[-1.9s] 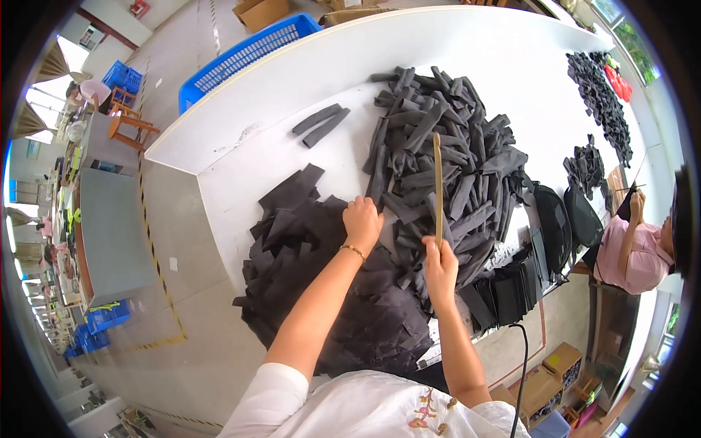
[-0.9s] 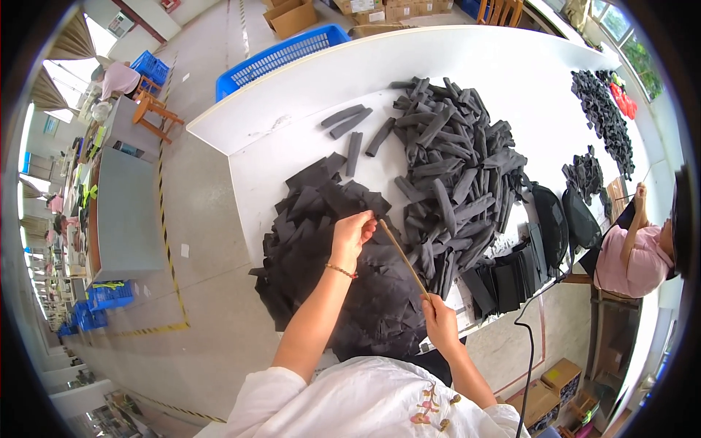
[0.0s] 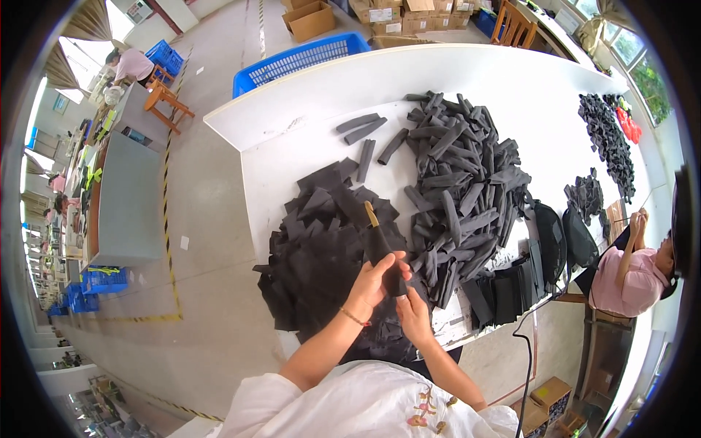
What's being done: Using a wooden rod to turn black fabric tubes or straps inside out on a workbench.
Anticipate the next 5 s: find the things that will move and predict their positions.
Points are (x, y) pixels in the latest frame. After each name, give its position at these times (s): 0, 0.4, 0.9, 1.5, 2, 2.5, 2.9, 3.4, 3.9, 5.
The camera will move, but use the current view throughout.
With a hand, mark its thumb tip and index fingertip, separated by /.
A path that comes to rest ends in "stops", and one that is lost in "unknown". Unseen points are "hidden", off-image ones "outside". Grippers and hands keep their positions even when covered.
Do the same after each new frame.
wooden rod: (387, 252) (391, 293) (389, 306) (386, 210) (479, 119) (421, 230) (396, 280) (391, 279) (382, 256) (375, 294)
black fabric tube: (384, 257) (382, 256) (361, 251) (406, 259) (462, 170) (385, 123) stops
black fabric tube: hidden hidden hidden hidden hidden (331, 203) (350, 217) (351, 220) (372, 248) (365, 256)
left hand: (392, 256)/(402, 255) (389, 242)/(397, 244) (341, 211)/(350, 211) (407, 255)/(407, 263) (364, 236)/(363, 247) (340, 212)/(339, 213) (343, 218)/(342, 217) (338, 218)/(342, 215) (369, 257)/(367, 246) (372, 248)/(372, 252)
right hand: (400, 296)/(394, 294) (392, 331)/(386, 330) (409, 348)/(408, 351) (414, 250)/(415, 251) (467, 150)/(463, 151) (432, 278)/(428, 279) (413, 319)/(409, 319) (412, 317)/(402, 324) (400, 295)/(390, 299) (381, 326)/(381, 330)

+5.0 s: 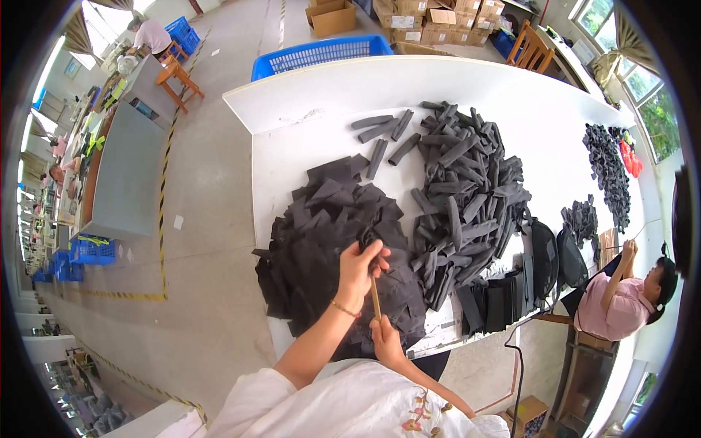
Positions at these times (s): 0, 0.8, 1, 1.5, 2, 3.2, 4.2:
wooden rod: (373, 289) (390, 307) (379, 316) (408, 225) (427, 192) (426, 278) (372, 257)
black fabric tube: (370, 250) (383, 267) (362, 254) (389, 270) (409, 267) (428, 250) (428, 250)
black fabric tube: hidden hidden hidden hidden hidden (378, 243) (368, 253)
left hand: (379, 242)/(378, 246) (374, 243)/(390, 247) (354, 221)/(363, 225) (359, 235)/(366, 238) (411, 278)/(409, 287) (382, 239)/(382, 237) (366, 254)/(377, 253)
right hand: (376, 321)/(375, 326) (399, 350)/(395, 359) (396, 364)/(395, 371) (391, 281)/(399, 286) (415, 243)/(423, 258) (458, 312)/(454, 310) (381, 299)/(377, 297)

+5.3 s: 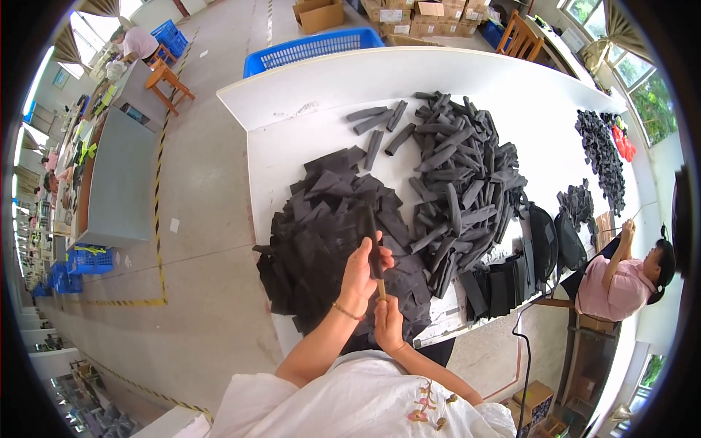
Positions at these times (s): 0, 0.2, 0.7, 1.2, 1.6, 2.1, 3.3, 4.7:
wooden rod: (378, 266) (376, 264) (372, 259) (371, 290) (383, 289) (384, 326) (480, 140) (416, 270)
black fabric tube: (373, 245) (378, 246) (368, 254) (357, 258) (369, 262) (344, 267) (456, 201) hidden
left hand: (367, 239)/(380, 236) (378, 248)/(381, 235) (368, 234)/(379, 231) (359, 223)/(372, 223) (346, 244)/(370, 245) (313, 208)/(324, 216) (403, 272)/(407, 270) (372, 242)/(373, 239)

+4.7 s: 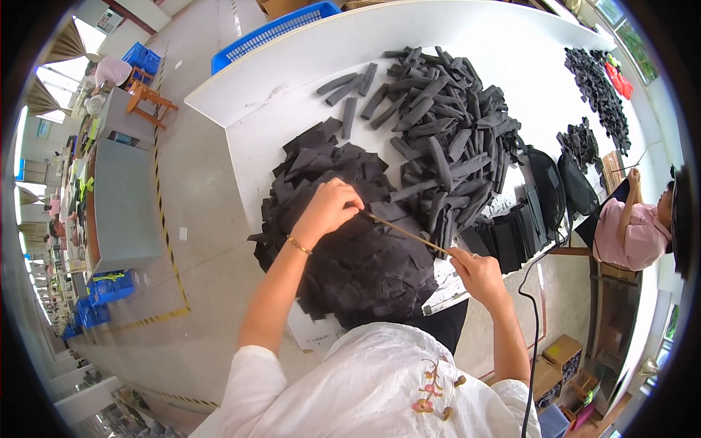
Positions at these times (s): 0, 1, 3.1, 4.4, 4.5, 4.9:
wooden rod: (407, 233) (406, 234) (367, 169) (328, 222) (340, 209) (352, 207)
black fabric tube: (353, 210) (342, 209) (400, 245) (350, 276) (356, 274) (354, 246)
left hand: (356, 211)/(357, 208) (344, 218)/(339, 211) (390, 228)/(394, 224) (334, 273)/(335, 266) (340, 271)/(341, 264) (339, 230)/(349, 224)
right hand: (455, 262)/(453, 253) (454, 264)/(453, 254) (392, 216)/(393, 221) (356, 258)/(357, 264) (360, 257)/(363, 264) (375, 253)/(373, 254)

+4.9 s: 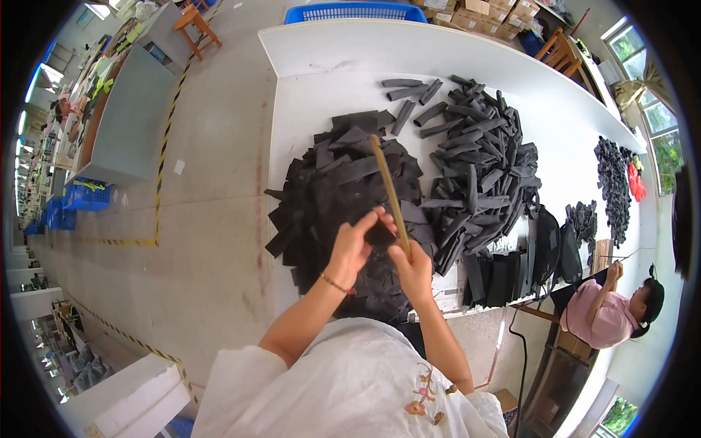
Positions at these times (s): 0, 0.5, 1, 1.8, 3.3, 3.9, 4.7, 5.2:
wooden rod: (392, 197) (395, 245) (393, 243) (374, 264) (437, 211) (436, 187) (458, 184) (405, 201)
black fabric tube: (380, 233) (354, 198) (359, 195) (366, 220) (393, 239) (417, 243) (402, 251) (412, 252)
left hand: (372, 213)/(381, 212) (345, 176)/(352, 181) (373, 199)/(380, 197) (379, 207)/(384, 209) (380, 191)/(380, 198) (403, 220)/(412, 220) (408, 229)/(404, 230) (381, 200)/(389, 207)
right hand: (399, 246)/(395, 247) (417, 290)/(406, 290) (410, 280)/(400, 284) (382, 302)/(381, 310) (408, 269)/(416, 259) (421, 248)/(418, 250) (426, 237)/(429, 240) (414, 253)/(420, 258)

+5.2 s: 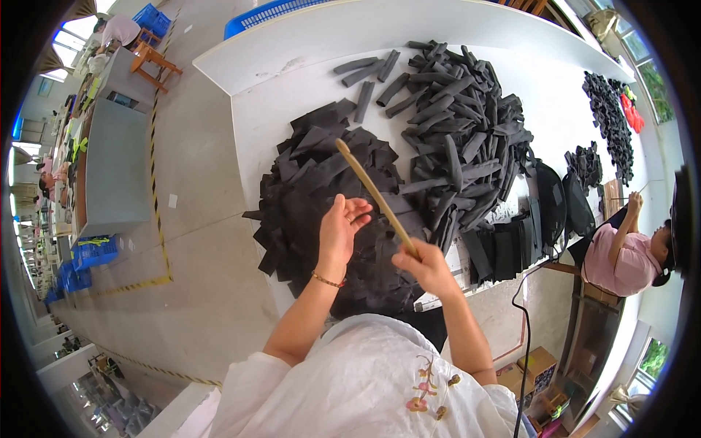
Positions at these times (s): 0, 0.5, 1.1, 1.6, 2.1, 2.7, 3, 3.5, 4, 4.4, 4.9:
wooden rod: (377, 197) (500, 107) (456, 198) (412, 238) (396, 240) (373, 213) (379, 213) (377, 231) (381, 291) (424, 177) (457, 127)
black fabric tube: hidden hidden (385, 200) (365, 187) (369, 194) (372, 217) (374, 213) (369, 218) (332, 229) (383, 228) (430, 219)
left hand: (352, 201)/(363, 205) (405, 214)/(404, 211) (387, 214)/(384, 209) (374, 184)/(360, 177) (376, 198)/(358, 189) (380, 229)/(392, 229) (370, 212)/(376, 208) (371, 206)/(373, 198) (306, 166)/(309, 179) (353, 191)/(359, 197) (422, 236)/(422, 256)
right hand: (398, 252)/(406, 254) (482, 153)/(480, 149) (451, 246)/(448, 246) (431, 286)/(429, 282) (411, 280)/(409, 275) (389, 260)/(381, 262) (392, 262)/(384, 262) (387, 273)/(382, 272) (410, 328)/(406, 327) (397, 243)/(401, 242) (442, 189)/(443, 201)

